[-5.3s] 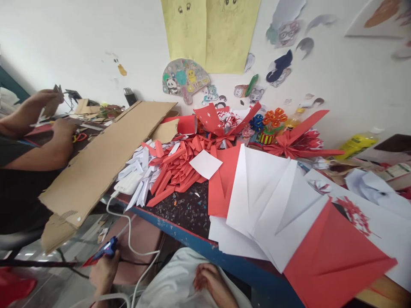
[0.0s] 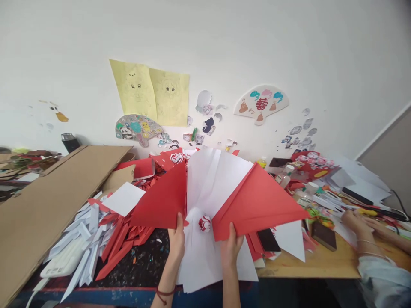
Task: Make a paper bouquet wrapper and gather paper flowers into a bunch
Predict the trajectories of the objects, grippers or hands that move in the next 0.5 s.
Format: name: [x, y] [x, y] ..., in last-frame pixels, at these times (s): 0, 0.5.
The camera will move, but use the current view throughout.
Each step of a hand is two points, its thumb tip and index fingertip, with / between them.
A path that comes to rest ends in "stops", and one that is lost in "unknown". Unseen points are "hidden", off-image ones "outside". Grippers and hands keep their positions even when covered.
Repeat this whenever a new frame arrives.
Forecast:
right hand: [232, 223]/[240, 217] [224, 217]/[221, 211]

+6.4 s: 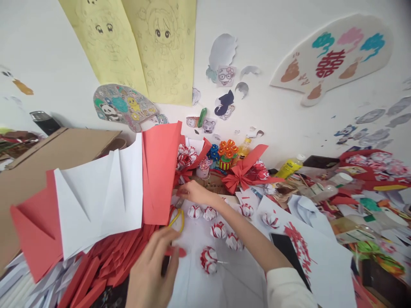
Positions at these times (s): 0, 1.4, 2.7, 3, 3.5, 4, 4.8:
red and white pleated paper wrapper: [103, 195] [79, 203] [86, 195] [85, 195] [86, 196] [82, 202] [75, 208]
left hand: [174, 246]/[176, 236] [103, 223]/[101, 216] [107, 216]/[104, 209] [108, 216]/[108, 209] [111, 219]/[108, 212] [113, 225]/[111, 216] [125, 231]/[124, 221]
right hand: [181, 194]/[179, 195] [166, 204]/[155, 202] [159, 194]/[160, 193] [157, 193]/[162, 192] [162, 194]/[166, 193] [167, 193]/[169, 192] [222, 206]/[222, 211]

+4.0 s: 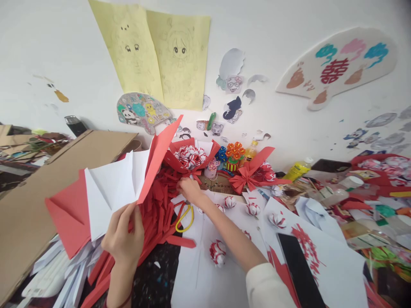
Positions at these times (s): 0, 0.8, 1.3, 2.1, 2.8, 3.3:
red and white pleated paper wrapper: [117, 187] [112, 191] [117, 193] [114, 195] stops
bunch of red and white paper flowers: [226, 226] [226, 226] [226, 226] [226, 226] [230, 221] [251, 231]
left hand: [138, 209]/[137, 201] [146, 216]/[146, 206] [160, 224]/[161, 216] [203, 251]/[204, 259] [199, 256]/[200, 254] [232, 251]/[233, 238]
right hand: [179, 188]/[181, 188] [231, 199]/[230, 204] [289, 269]/[289, 265] [240, 270]/[248, 263] [238, 250]/[234, 250] [253, 267]/[252, 254]

